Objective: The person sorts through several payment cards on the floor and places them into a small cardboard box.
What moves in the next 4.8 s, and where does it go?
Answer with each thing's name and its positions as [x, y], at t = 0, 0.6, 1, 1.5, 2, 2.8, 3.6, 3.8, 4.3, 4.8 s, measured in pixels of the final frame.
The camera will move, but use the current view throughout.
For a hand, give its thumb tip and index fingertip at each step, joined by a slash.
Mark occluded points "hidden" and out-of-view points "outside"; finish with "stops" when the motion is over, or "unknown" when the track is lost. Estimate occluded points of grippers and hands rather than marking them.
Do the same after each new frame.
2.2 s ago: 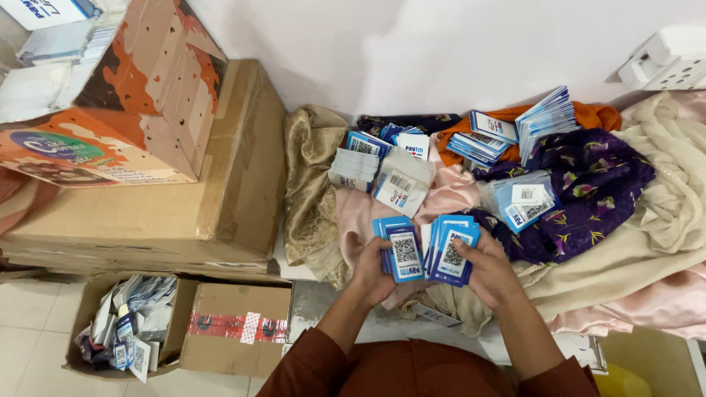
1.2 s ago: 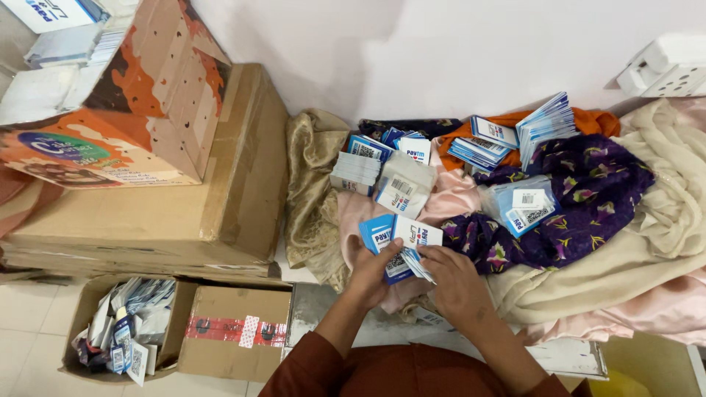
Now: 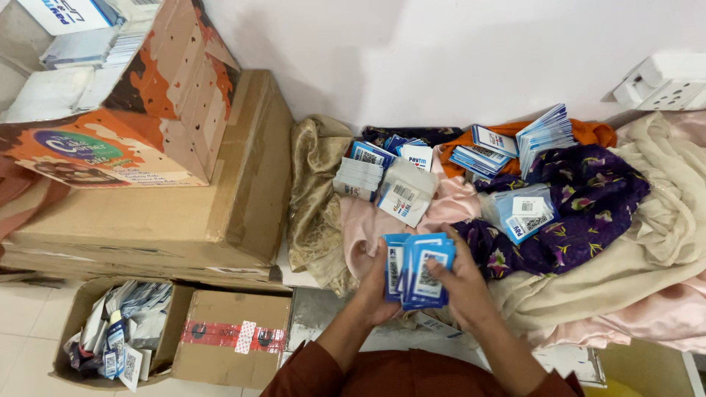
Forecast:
stack of blue QR payment cards: [419, 270] [400, 302] [403, 302] [390, 295] [378, 284] [345, 261] outside [60, 4] [75, 17] [77, 21]
left hand: [384, 245]/[415, 251] [404, 292]/[418, 286] [406, 301]/[423, 291] [396, 296]/[409, 290] [394, 298]/[395, 284] [332, 262]/[334, 263] outside [16, 6]/outside [54, 36]/outside [55, 39]/outside
right hand: [434, 258]/[443, 232] [393, 354]/[390, 260] [397, 343]/[405, 255] [376, 296]/[406, 240] [369, 283]/[383, 233] [343, 239]/[351, 203] outside outside [99, 28]/outside [97, 26]/[97, 10]

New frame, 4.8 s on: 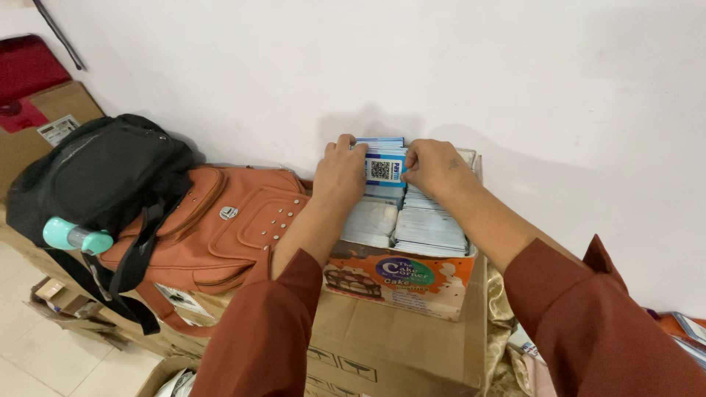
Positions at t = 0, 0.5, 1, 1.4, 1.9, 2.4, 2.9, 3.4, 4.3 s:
plastic-wrapped white card bundle: [466, 161] [466, 161] [466, 161] [466, 161] [466, 161] [466, 161] [466, 161] [429, 170] [436, 159]
left hand: [355, 173]/[364, 144] [362, 183]/[349, 141] [363, 183]/[351, 139] [359, 179]/[352, 138] [362, 182]/[354, 139] [358, 177]/[358, 146] [376, 163]/[374, 125] [379, 161]/[386, 146] [381, 171]/[384, 141]
right hand: [404, 178]/[410, 168] [395, 196]/[419, 164] [390, 194]/[412, 158] [394, 192]/[410, 157] [393, 189]/[407, 160] [395, 186]/[409, 149] [484, 93]/[464, 108] [439, 194]/[435, 157] [438, 164]/[441, 149]

